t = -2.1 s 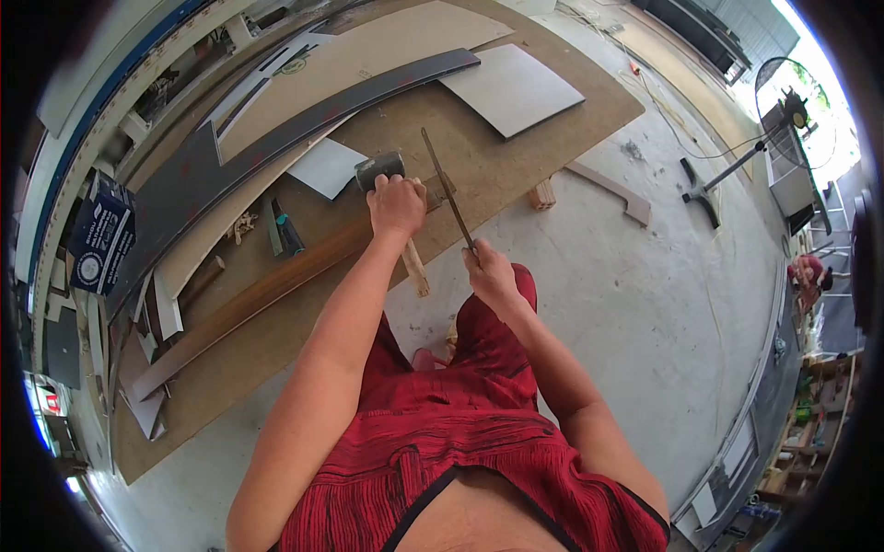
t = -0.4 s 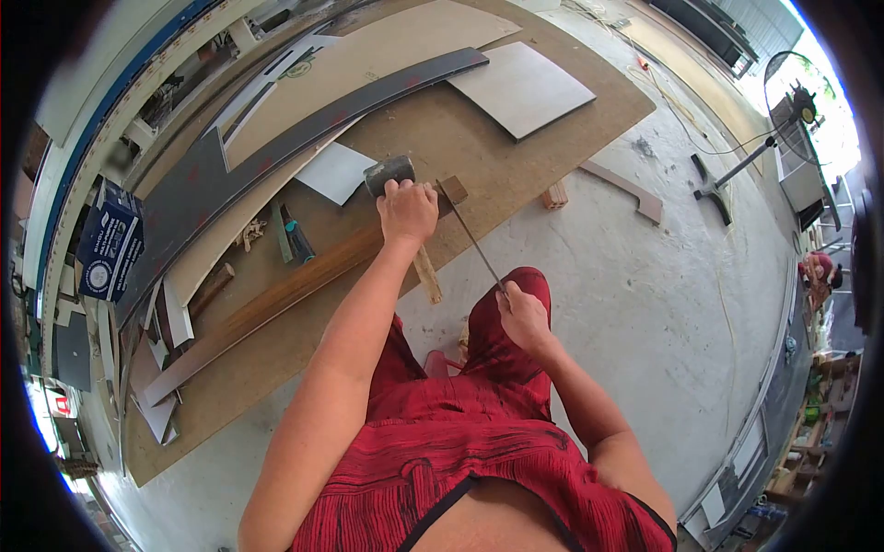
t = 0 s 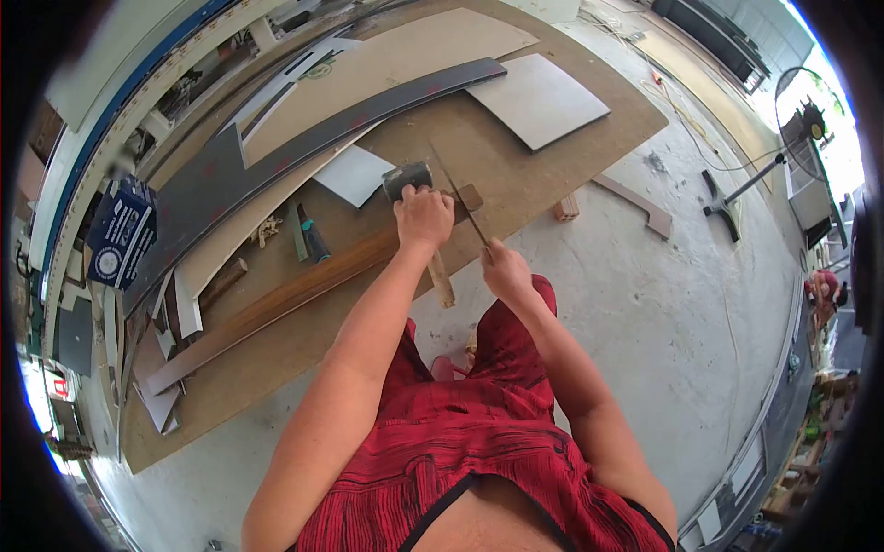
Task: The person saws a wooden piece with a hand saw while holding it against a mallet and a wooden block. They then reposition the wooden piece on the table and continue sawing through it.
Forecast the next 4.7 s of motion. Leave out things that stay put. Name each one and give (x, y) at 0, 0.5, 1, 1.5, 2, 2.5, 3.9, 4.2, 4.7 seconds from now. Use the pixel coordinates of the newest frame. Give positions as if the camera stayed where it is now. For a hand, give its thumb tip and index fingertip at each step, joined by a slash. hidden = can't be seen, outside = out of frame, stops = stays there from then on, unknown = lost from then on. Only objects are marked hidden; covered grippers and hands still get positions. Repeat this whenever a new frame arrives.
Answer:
long thin hand saw: (463, 204) (462, 194) (516, 284) (528, 293) (530, 286) (530, 283) stops
long brown wooden strip: (307, 286) (288, 296) (270, 307) (274, 303) (284, 298) stops
left hand: (442, 197)/(433, 206) (444, 200)/(438, 208) (443, 201)/(436, 209) (468, 228)/(435, 199) (466, 228)/(449, 192) (456, 225)/(441, 198) (450, 226)/(442, 199) (446, 227)/(441, 198) (439, 221)/(441, 199)
right hand: (486, 256)/(493, 257) (480, 252)/(484, 258) (530, 348)/(533, 357) (514, 317)/(511, 325) stops

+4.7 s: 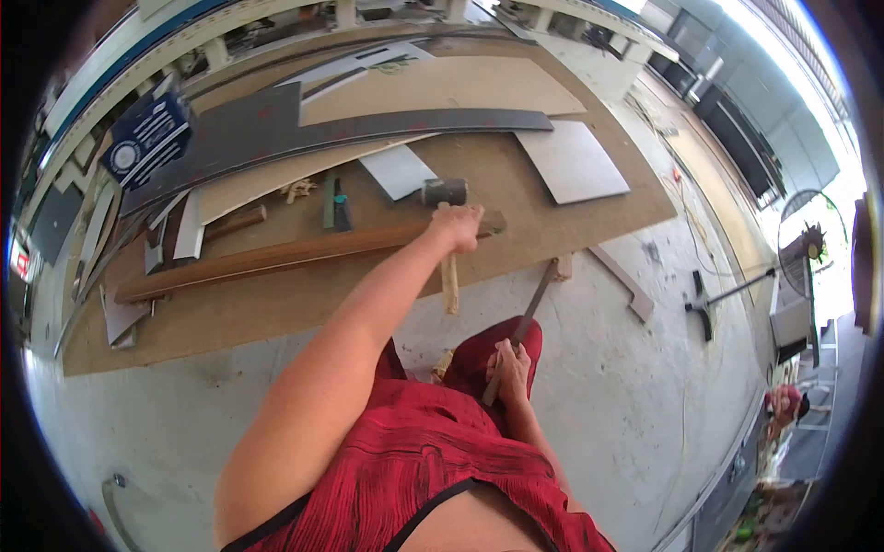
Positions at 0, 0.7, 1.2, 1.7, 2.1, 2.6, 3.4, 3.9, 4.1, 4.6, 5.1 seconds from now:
long thin hand saw: (530, 312) (524, 286) (498, 230) (493, 231) (499, 254) (499, 264) (497, 249) (501, 271) (494, 232) (501, 273) (500, 268)
right hand: (507, 340)/(501, 346) (510, 336)/(504, 343) (499, 282)/(507, 289) (497, 280)/(504, 286) (503, 303)/(508, 307) (502, 312)/(507, 316) (501, 299)/(506, 305) (503, 318)/(507, 324) (500, 285)/(505, 291) (503, 319)/(508, 324) (501, 315)/(506, 320)

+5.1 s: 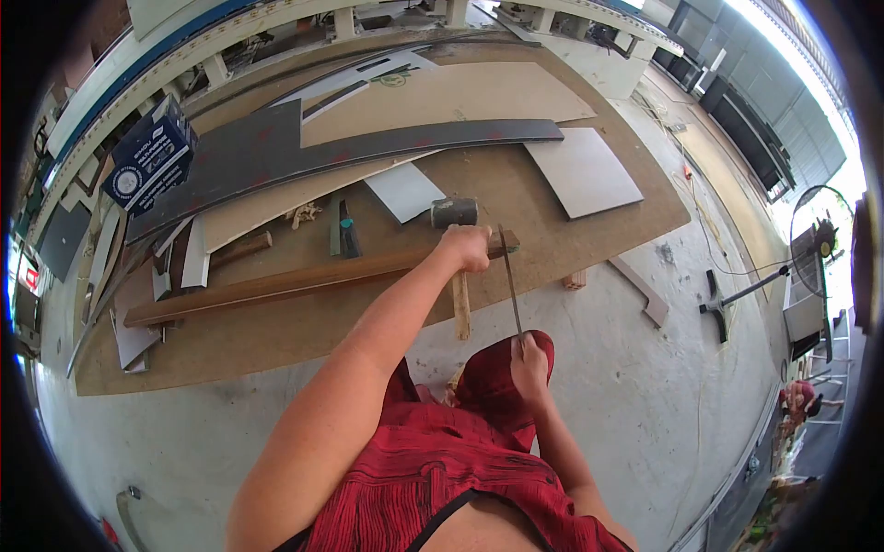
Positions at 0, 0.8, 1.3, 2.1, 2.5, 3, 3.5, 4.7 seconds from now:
long thin hand saw: (512, 290) (518, 288) (518, 297) (517, 295) (503, 250) (512, 299) (510, 293) (505, 261)
long brown wooden strip: (311, 277) (298, 279) (290, 281) (303, 280) (312, 277) (319, 276) stops
right hand: (515, 338)/(519, 342) (517, 339)/(520, 344) (517, 342)/(519, 348) (518, 346)/(521, 351) (507, 292)/(512, 297) (517, 350)/(522, 354) (514, 339)/(520, 342) (510, 301)/(515, 304)

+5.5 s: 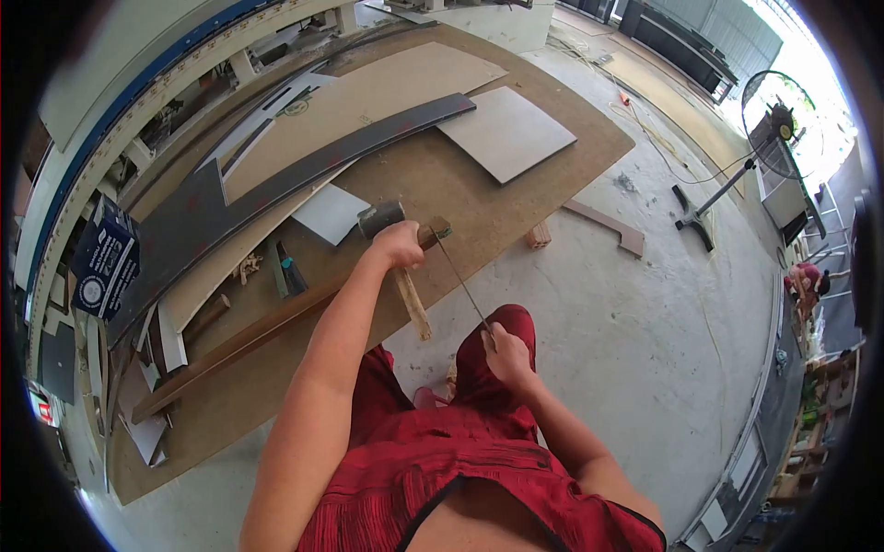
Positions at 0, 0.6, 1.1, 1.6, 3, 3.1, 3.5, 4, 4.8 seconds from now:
long thin hand saw: (466, 288) (435, 234) (434, 232) (457, 274) (443, 236) stops
long brown wooden strip: (276, 320) (275, 320) (275, 321) (272, 323) (264, 331) (264, 331) stops
right hand: (482, 329)/(490, 332) (449, 276)/(459, 278) (450, 276)/(459, 279) (477, 324)/(484, 327) (460, 289)/(465, 292) stops

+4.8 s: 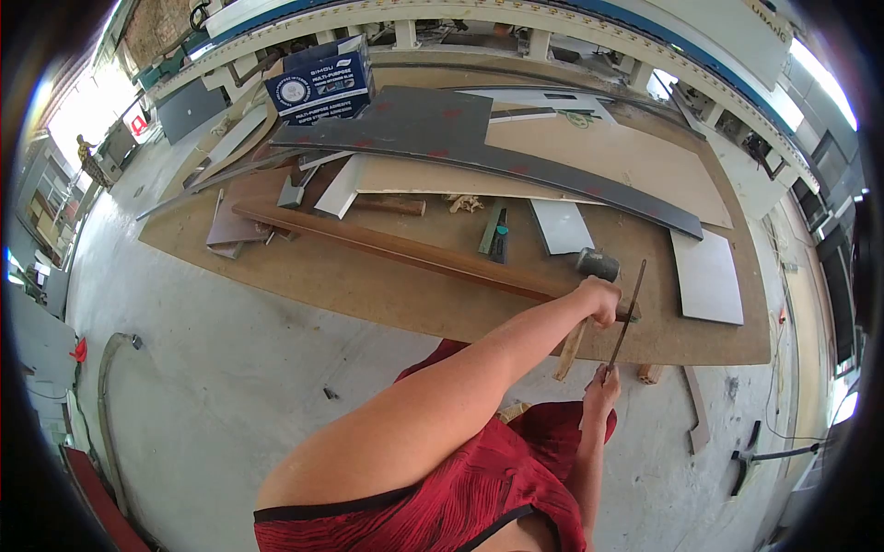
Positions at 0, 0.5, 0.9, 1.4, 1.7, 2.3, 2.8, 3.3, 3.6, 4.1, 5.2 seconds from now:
long thin hand saw: (627, 322) (626, 322) (622, 329) (617, 334) (619, 331) (618, 333) (620, 333) (620, 334) (622, 332) (628, 325) (622, 349)
long brown wooden strip: (432, 255) (432, 256) (431, 260) (429, 260) (430, 260) (428, 260) (428, 260) (418, 258) (414, 255) (417, 250) (425, 250)
right hand: (602, 368)/(599, 372) (602, 368)/(599, 373) (598, 373)/(595, 380) (597, 375)/(595, 381) (597, 375)/(595, 380) (595, 376)/(592, 382) (595, 375)/(592, 382) (598, 373)/(594, 379) (602, 373)/(596, 378) (609, 368)/(606, 374) (601, 394)/(596, 401)

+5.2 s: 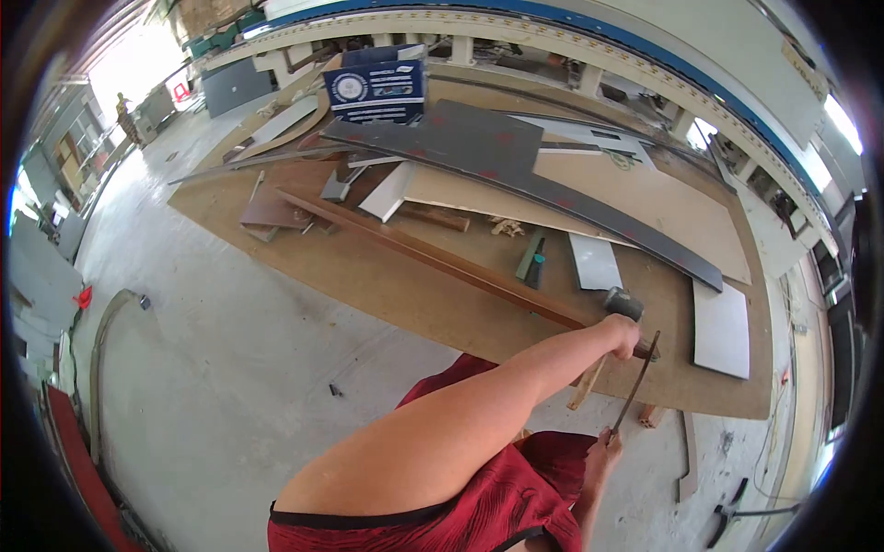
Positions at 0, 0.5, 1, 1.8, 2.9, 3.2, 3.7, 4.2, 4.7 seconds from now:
long thin hand saw: (634, 388) (652, 341) (637, 383) (650, 349) (627, 404) (647, 363) (628, 402) (644, 367) (655, 337)
long brown wooden strip: (461, 266) (472, 274) stops
right hand: (608, 428)/(602, 434) (632, 382)/(627, 389) (612, 422)/(609, 429) (628, 398)/(620, 406) (600, 440)/(594, 446) (621, 408)/(615, 413) (599, 440)/(593, 446) (620, 409)/(616, 414) (631, 382)/(627, 389)

